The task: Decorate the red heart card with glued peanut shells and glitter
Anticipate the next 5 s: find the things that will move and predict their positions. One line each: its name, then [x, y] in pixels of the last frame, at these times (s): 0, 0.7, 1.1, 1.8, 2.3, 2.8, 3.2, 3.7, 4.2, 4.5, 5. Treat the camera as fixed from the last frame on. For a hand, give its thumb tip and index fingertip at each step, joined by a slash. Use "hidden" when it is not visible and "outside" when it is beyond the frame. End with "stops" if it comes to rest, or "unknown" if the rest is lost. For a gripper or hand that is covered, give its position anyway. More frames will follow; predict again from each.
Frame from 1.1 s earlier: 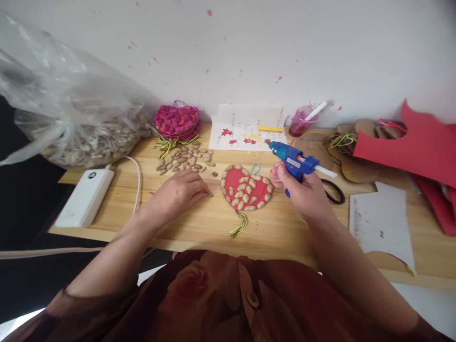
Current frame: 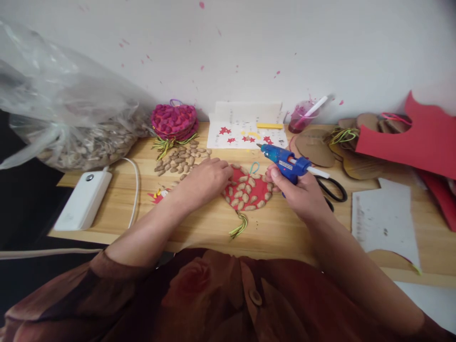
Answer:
blue hot glue gun: [286, 163] [286, 163] [286, 163] [287, 164] [290, 163] [289, 164] [288, 164] [294, 162] [298, 160] stops
peanut shell: hidden hidden hidden hidden hidden hidden hidden hidden [162, 170] [161, 169] [227, 175]
left hand: [229, 179]/[225, 182] [228, 181]/[228, 182] [229, 182]/[229, 184] [230, 180]/[229, 183] [156, 161]/[163, 162] [152, 170]/[148, 175] [153, 169]/[160, 168] [157, 169]/[161, 169] [157, 168]/[157, 170] [156, 169]/[156, 170] [224, 174]/[223, 175]
right hand: [271, 171]/[270, 174] [271, 170]/[271, 173] [270, 170]/[270, 175] [268, 171]/[270, 172] [271, 168]/[273, 169] [269, 170]/[272, 170] [269, 172]/[272, 171] [273, 168]/[274, 169] [280, 165]/[278, 168] stops

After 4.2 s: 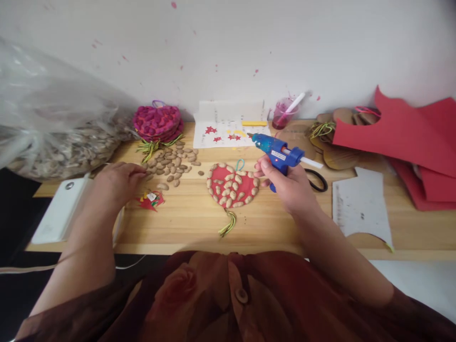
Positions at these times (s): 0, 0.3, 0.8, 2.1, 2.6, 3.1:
peanut shell: [149, 172] [147, 171] [214, 174] [221, 172] stops
left hand: [143, 171]/[144, 173] [143, 172]/[142, 173] [211, 172]/[211, 174] [215, 167]/[216, 167] [148, 145]/[151, 158] [145, 157]/[157, 154]
right hand: [262, 160]/[262, 163] [263, 160]/[262, 164] [261, 161]/[261, 165] [257, 164]/[258, 168] [257, 165]/[258, 168] [256, 168]/[258, 169]

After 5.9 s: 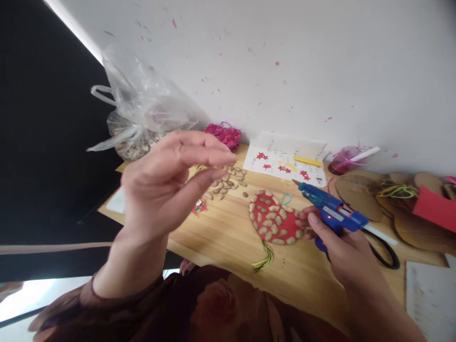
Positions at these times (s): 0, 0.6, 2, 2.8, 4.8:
blue hot glue gun: [331, 211] [332, 211] [339, 210] stops
peanut shell: hidden hidden [231, 186] hidden [290, 228]
left hand: [215, 173]/[230, 168] [210, 188]/[208, 188] [227, 183]/[224, 188] [296, 222]/[289, 224] [240, 223]/[262, 205]
right hand: [308, 213]/[306, 213] [308, 213]/[307, 213] [316, 212]/[312, 213] [320, 211]/[317, 215] [314, 210]/[313, 212]

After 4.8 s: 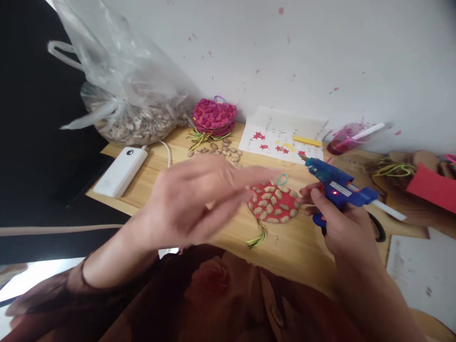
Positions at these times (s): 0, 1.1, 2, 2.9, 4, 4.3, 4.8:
blue hot glue gun: [338, 186] [354, 207] [355, 209] [346, 208] stops
white paper offcut: [423, 274] [433, 277] [441, 282] stops
left hand: [232, 201]/[256, 181] [229, 165]/[228, 166] [238, 168]/[235, 171] [289, 196]/[284, 198] [264, 153]/[269, 152] [283, 177]/[291, 171] [311, 228]/[302, 213]
right hand: [310, 189]/[308, 191] [326, 207]/[324, 208] [330, 206]/[325, 207] [325, 208]/[318, 211] [318, 205]/[316, 206] stops

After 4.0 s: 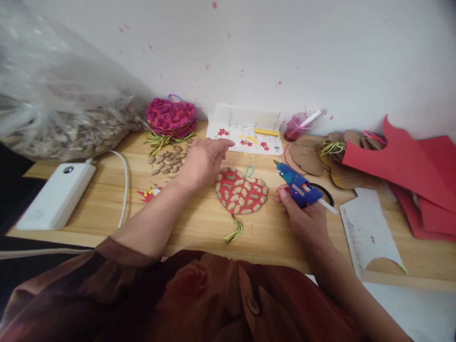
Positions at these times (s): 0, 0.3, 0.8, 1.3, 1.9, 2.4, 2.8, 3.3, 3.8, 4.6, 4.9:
blue hot glue gun: [299, 187] [301, 188] [298, 187] [302, 187] [300, 186] [300, 188] [311, 192] [319, 184] [306, 180] [298, 178] [296, 179]
left hand: [226, 149]/[232, 147] [245, 169]/[252, 162] [273, 212]/[267, 199] [232, 149]/[240, 149] [239, 158]/[241, 155] [234, 158]/[233, 160] [223, 162]/[224, 163] [222, 165]/[223, 167] [237, 170]/[235, 171] [270, 229]/[263, 219] [242, 209]/[252, 203]
right hand: [281, 189]/[281, 190] [281, 190]/[282, 190] [279, 188]/[281, 190] [280, 189]/[282, 188] [280, 189]/[283, 190] [280, 190]/[282, 192] [293, 203]/[288, 199] [297, 191]/[294, 195] [283, 178]/[285, 181] [276, 180]/[278, 184] [275, 181]/[278, 183]

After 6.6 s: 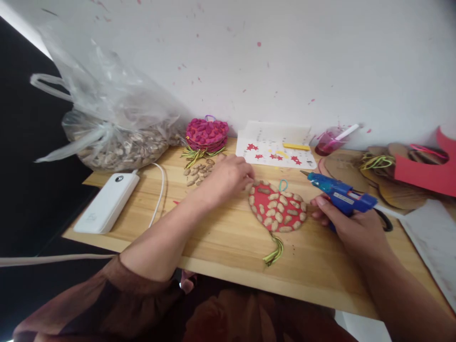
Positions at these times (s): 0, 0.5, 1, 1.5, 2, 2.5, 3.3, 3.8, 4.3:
peanut shell: hidden [232, 174] [238, 175] [249, 179] [265, 197] stops
left hand: [250, 178]/[250, 180] [226, 174]/[228, 177] [237, 173]/[237, 174] [244, 176]/[247, 179] [265, 196]/[261, 196] [261, 182]/[253, 186] [262, 193]/[261, 196] [207, 145]/[212, 147] [218, 165]/[221, 166]

